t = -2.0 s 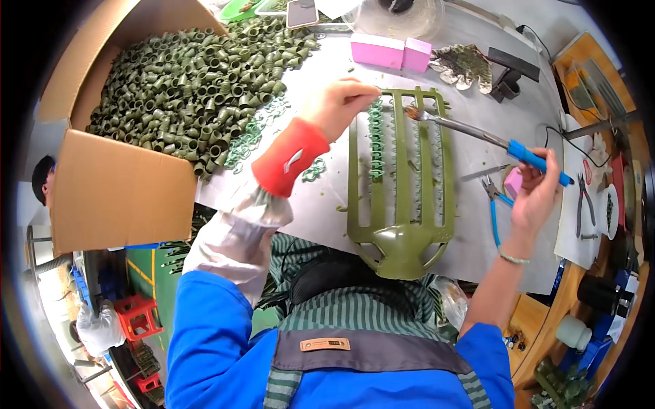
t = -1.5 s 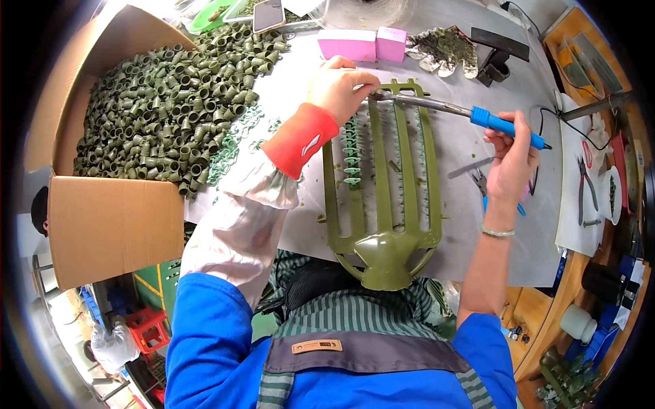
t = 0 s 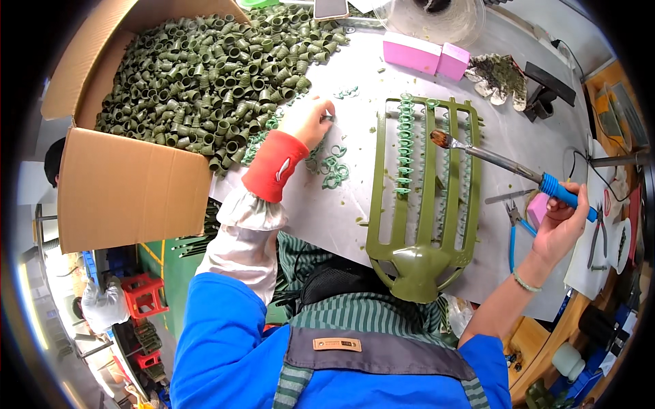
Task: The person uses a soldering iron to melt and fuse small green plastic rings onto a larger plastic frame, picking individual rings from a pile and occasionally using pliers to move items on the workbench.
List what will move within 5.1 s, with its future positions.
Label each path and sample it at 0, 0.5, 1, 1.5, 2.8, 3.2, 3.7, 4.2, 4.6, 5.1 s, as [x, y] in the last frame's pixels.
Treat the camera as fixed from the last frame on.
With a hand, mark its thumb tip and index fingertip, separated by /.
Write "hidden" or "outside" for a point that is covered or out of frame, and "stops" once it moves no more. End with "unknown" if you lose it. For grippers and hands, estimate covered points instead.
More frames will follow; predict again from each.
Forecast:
soldering iron with blue handle: [517, 170] [516, 170] [514, 169] [487, 135] [504, 156] [496, 151] [466, 119] [494, 146] [495, 150] [471, 127]
small green plastic ring: hidden [338, 99] [360, 96] [391, 95] [414, 102] stops
small green plastic ring: hidden hidden hidden hidden [325, 87] [315, 88] [377, 101] [403, 108] stops
left hand: [330, 121]/[331, 110] [339, 95]/[332, 92] [333, 103]/[331, 95] [379, 99]/[381, 94] [317, 90]/[315, 82] [310, 92]/[313, 84] [373, 100]/[377, 96] [344, 78]/[351, 72] [308, 89]/[312, 85] [378, 108]/[382, 102]
right hand: [585, 189]/[569, 189] [587, 191]/[570, 189] [584, 187]/[568, 187] [554, 144]/[538, 146] [574, 167]/[556, 168] [565, 157]/[547, 160] [531, 120]/[514, 124] [567, 150]/[549, 155] [568, 154]/[550, 158] [538, 127]/[521, 132]

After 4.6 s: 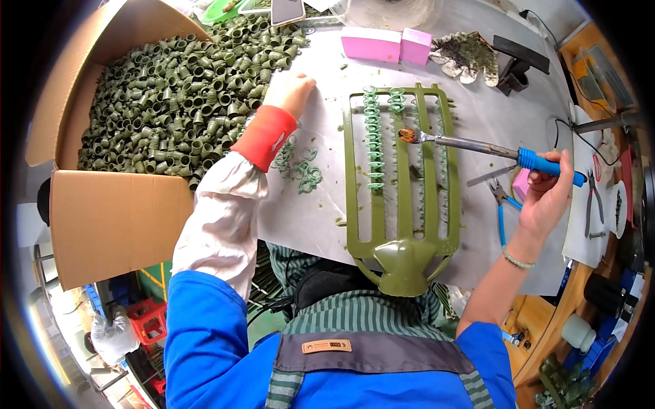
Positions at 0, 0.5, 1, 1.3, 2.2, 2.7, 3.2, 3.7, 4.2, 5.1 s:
soldering iron with blue handle: [495, 150] [471, 127] [505, 155] [506, 158] [505, 150] [509, 166] [511, 170] [506, 160] [509, 169] [509, 169]
small green plastic ring: hidden [386, 106] [416, 117] stops
small green plastic ring: hidden hidden hidden [315, 113] [425, 123] [418, 126] stops
small green plastic ring: hidden hidden hidden hidden hidden hidden [301, 117] [420, 128] stops
left hand: [310, 89]/[314, 85] [379, 108]/[384, 103] [354, 85]/[350, 82] [317, 115]/[307, 112] [420, 121]/[426, 117] [343, 94]/[341, 91] [300, 119]/[299, 114] [416, 130]/[422, 124] [401, 113]/[404, 106] [413, 140]/[418, 133]
right hand: [568, 155]/[550, 159] [538, 128]/[521, 133] [577, 163]/[557, 166] [579, 166]/[560, 169] [565, 160]/[548, 161] [577, 173]/[560, 175] [582, 179]/[564, 180] [570, 168]/[553, 170] [579, 178]/[559, 181] [575, 176]/[556, 179]

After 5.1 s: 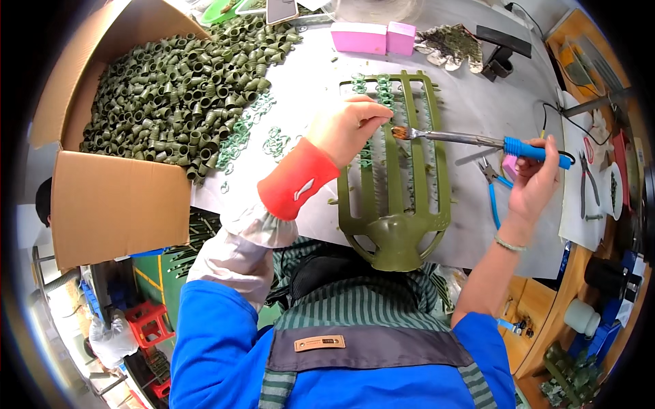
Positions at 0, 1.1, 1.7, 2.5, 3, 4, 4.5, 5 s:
soldering iron with blue handle: [484, 141] [485, 151] [488, 155] [480, 145] [491, 162] [511, 188] [529, 212] [501, 176]
small green plastic ring: hidden [275, 128] [273, 123] [390, 130] stops
left hand: [383, 122]/[388, 114] [273, 133]/[269, 132] [277, 123]/[272, 122] [387, 129]/[393, 124] [302, 122]/[301, 112] [285, 96]/[280, 96] [299, 100]/[300, 97] [335, 116]/[340, 107]
right hand: [553, 139]/[534, 145] [561, 149]/[545, 154] [565, 154]/[548, 159] [549, 144]/[530, 149] [565, 162]/[547, 168] [558, 184]/[533, 185] [565, 204]/[540, 205] [567, 188]/[547, 189]

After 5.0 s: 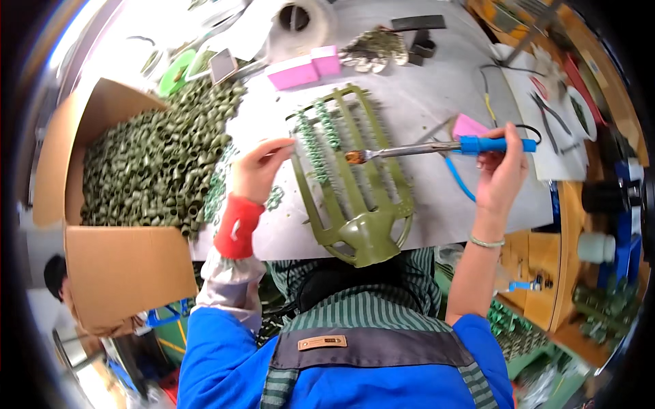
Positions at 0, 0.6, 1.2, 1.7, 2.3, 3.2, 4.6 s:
soldering iron with blue handle: [442, 147] [419, 137] [435, 150] [439, 150] [442, 153] [438, 150] [434, 153]
small green plastic ring: [295, 145] [342, 153] stops
small green plastic ring: hidden hidden hidden [242, 163] [269, 158] [344, 161] [344, 161]
left hand: [286, 152]/[288, 143] [335, 154]/[339, 147] [257, 164]/[255, 159] [244, 164]/[237, 167] [267, 168]/[268, 159] [326, 152]/[326, 144] [341, 168]/[344, 161]
right hand: [511, 129]/[491, 139] [479, 110]/[464, 124] [506, 116]/[493, 130] [511, 117]/[498, 131] [512, 120]/[499, 133] [506, 118]/[489, 131] [502, 118]/[486, 134]

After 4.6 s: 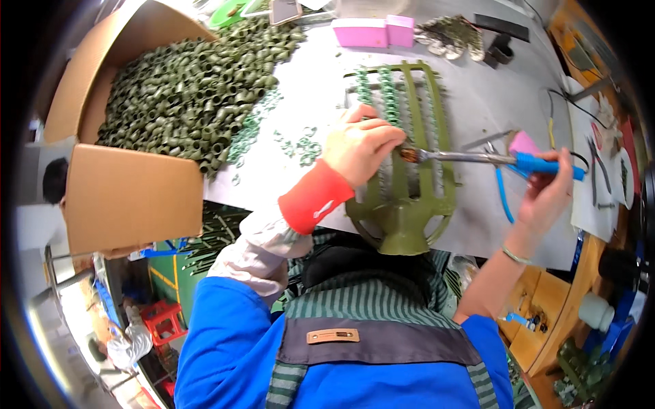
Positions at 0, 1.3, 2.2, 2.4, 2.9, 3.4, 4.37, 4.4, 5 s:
soldering iron with blue handle: [491, 158] [489, 160] [504, 175] [508, 172] [519, 163] [501, 104] [499, 106] [502, 107] [501, 111]
small green plastic ring: hidden hidden hidden [315, 124] [344, 100] [383, 71] [407, 70] stops
left hand: [394, 140]/[399, 134] [391, 149]/[397, 142] [305, 149]/[313, 132] [289, 116]/[286, 103] [316, 122]/[312, 121] [374, 78]/[380, 72] [338, 55]/[337, 52] [314, 65]/[313, 64] [279, 100]/[276, 89]
right hand: [565, 152]/[546, 160] [561, 152]/[542, 160] [582, 169]/[568, 177] [585, 168]/[571, 177] [592, 164]/[578, 170] [567, 110]/[551, 114] [563, 110]/[547, 113] [566, 112]/[550, 115] [571, 114]/[554, 118]

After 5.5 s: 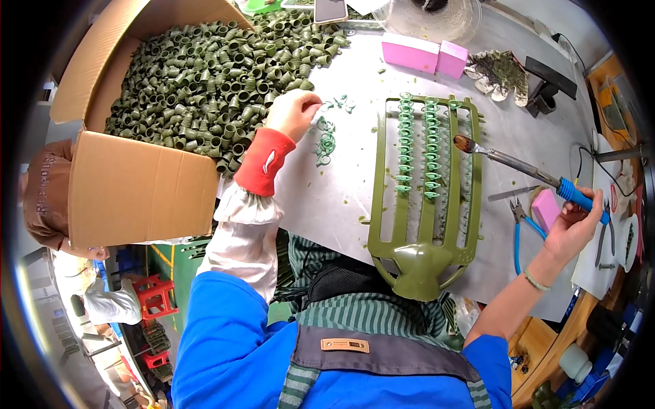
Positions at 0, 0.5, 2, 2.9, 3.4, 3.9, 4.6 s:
small green plastic ring: hidden [346, 103] [454, 113] [454, 113] [454, 113] [454, 113] hidden
small green plastic ring: hidden hidden [325, 101] [456, 117] [458, 120] [454, 119] hidden
small green plastic ring: hidden hidden hidden hidden hidden [310, 105] [462, 129]
left hand: [321, 106]/[318, 101] [345, 105]/[346, 102] [331, 101]/[321, 98] [450, 117]/[454, 114] [456, 116]/[459, 111] [310, 105]/[312, 98] [459, 126]/[462, 122]
right hand: [600, 194]/[584, 193] [603, 196]/[587, 195] [597, 187]/[582, 187] [591, 178]/[575, 179] [595, 186]/[579, 185] [599, 193]/[583, 191] [586, 179]/[569, 180]

